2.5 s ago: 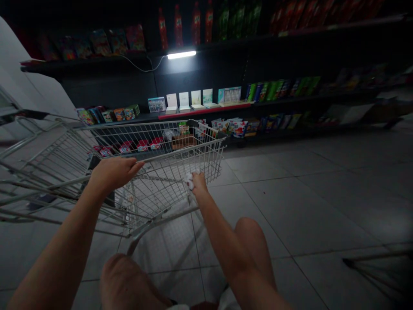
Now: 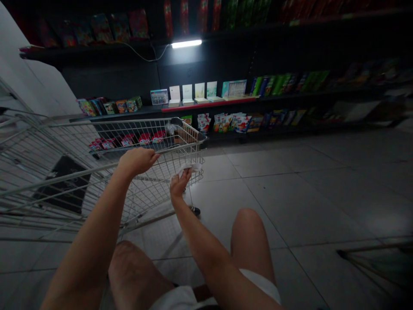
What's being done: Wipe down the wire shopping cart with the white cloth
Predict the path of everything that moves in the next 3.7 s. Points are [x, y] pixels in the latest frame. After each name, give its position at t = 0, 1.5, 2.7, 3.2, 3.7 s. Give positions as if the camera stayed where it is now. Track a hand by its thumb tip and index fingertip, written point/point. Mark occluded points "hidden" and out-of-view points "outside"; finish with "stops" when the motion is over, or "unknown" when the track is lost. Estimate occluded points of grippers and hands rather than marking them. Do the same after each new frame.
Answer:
wire shopping cart: [100, 177] [105, 174] [111, 170] [107, 168] [115, 163]
white cloth: [187, 171] [183, 151] [186, 160] hidden hidden
left hand: [159, 155]/[151, 161] [156, 160]/[145, 165] [133, 162]/[123, 165] [176, 190]/[161, 177] [169, 187]/[153, 178]
right hand: [176, 180]/[180, 167] [189, 147]/[181, 145] [189, 160]/[188, 164] unknown

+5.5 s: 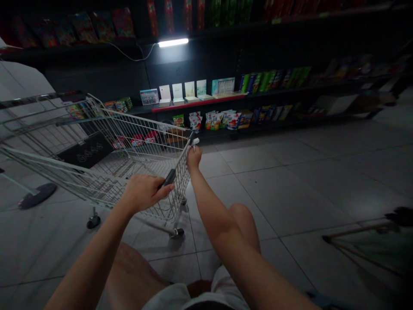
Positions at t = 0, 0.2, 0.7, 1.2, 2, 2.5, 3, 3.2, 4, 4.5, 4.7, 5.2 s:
wire shopping cart: [116, 162] [117, 164] [115, 165] [115, 166] [121, 162] [125, 158] [121, 158] stops
white cloth: [194, 144] [187, 158] [167, 160] [167, 175] [201, 149] [180, 175] [187, 167] [190, 163] [167, 202] [169, 202] stops
left hand: [173, 185]/[156, 192] [173, 186]/[158, 190] [170, 197]/[154, 196] [155, 211]/[142, 213] [154, 193]/[149, 193] [152, 189]/[147, 188] [146, 189]/[140, 190] [143, 190]/[137, 190] [151, 180]/[147, 178] [146, 180]/[141, 179] [148, 180]/[143, 179] [149, 180]/[144, 178]
right hand: [191, 148]/[187, 146] [184, 163]/[183, 158] [172, 155]/[171, 153] [159, 176]/[163, 174] [197, 145]/[197, 146] [172, 182]/[178, 170] unknown

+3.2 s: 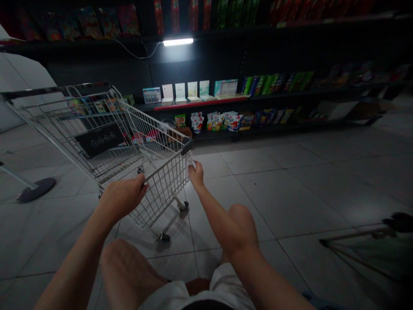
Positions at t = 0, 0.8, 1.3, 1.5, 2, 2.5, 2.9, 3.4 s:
wire shopping cart: [124, 155] [123, 156] [124, 153] [125, 152] [125, 153] [118, 156] [116, 159] [111, 160]
white cloth: [192, 162] [167, 200] [169, 200] [170, 200] [172, 200] [181, 165] [169, 152] [162, 160]
left hand: [146, 186]/[140, 186] [154, 176]/[150, 174] [149, 176]/[144, 175] [151, 176]/[146, 176] [153, 177]/[147, 175] [141, 186]/[136, 188] [128, 197]/[122, 199] [110, 203]/[103, 207]
right hand: [191, 166]/[191, 162] [162, 204]/[167, 194] unknown

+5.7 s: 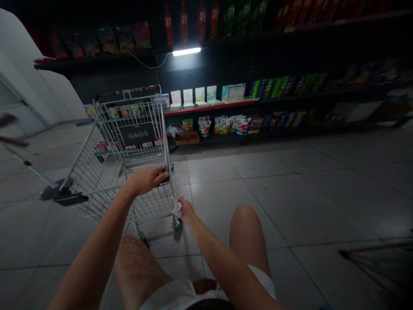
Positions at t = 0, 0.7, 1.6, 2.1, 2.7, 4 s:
wire shopping cart: [127, 160] [125, 160] [127, 161] [139, 159] [156, 156] [168, 152]
white cloth: [166, 204] [161, 161] [165, 150] [159, 177] [167, 152] [182, 165]
left hand: [168, 177]/[162, 178] [164, 191]/[160, 181] [169, 201]/[156, 197] [158, 200]/[142, 201] [155, 196]/[152, 188] [141, 178]/[132, 185]

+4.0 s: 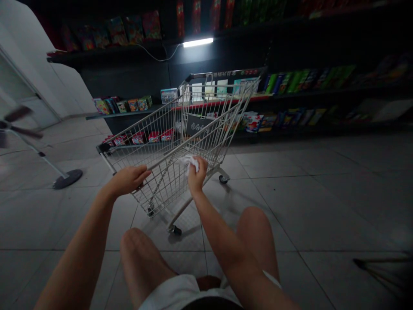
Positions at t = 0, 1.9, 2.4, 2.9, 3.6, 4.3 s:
white cloth: [192, 163] hidden [169, 204] [171, 184] [174, 147] [189, 138]
left hand: [151, 174]/[142, 181] [158, 174]/[152, 181] [158, 175]/[152, 181] [158, 175]/[153, 181] [157, 184]/[150, 181] [151, 182]/[138, 191]

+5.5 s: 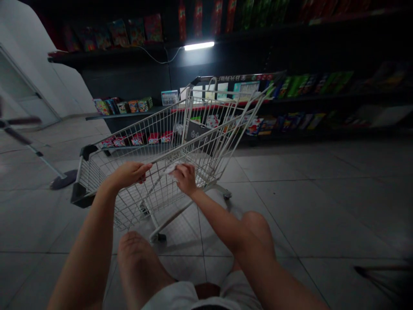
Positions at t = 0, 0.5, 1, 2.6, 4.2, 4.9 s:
wire shopping cart: [171, 157] [171, 156] [170, 156] [167, 163] [156, 166] [152, 164]
white cloth: [173, 171] [194, 203] [195, 165] [228, 120] [231, 152] [230, 131]
left hand: [152, 166]/[144, 180] [156, 163]/[148, 178] [166, 162]/[157, 177] [162, 174]/[154, 186] [136, 175]/[129, 171] [187, 142]/[177, 149]
right hand: [175, 175]/[170, 174] [186, 194]/[185, 194] [195, 161]/[195, 159] [227, 117]/[223, 117] [233, 159]/[227, 149] [234, 139]/[228, 128]

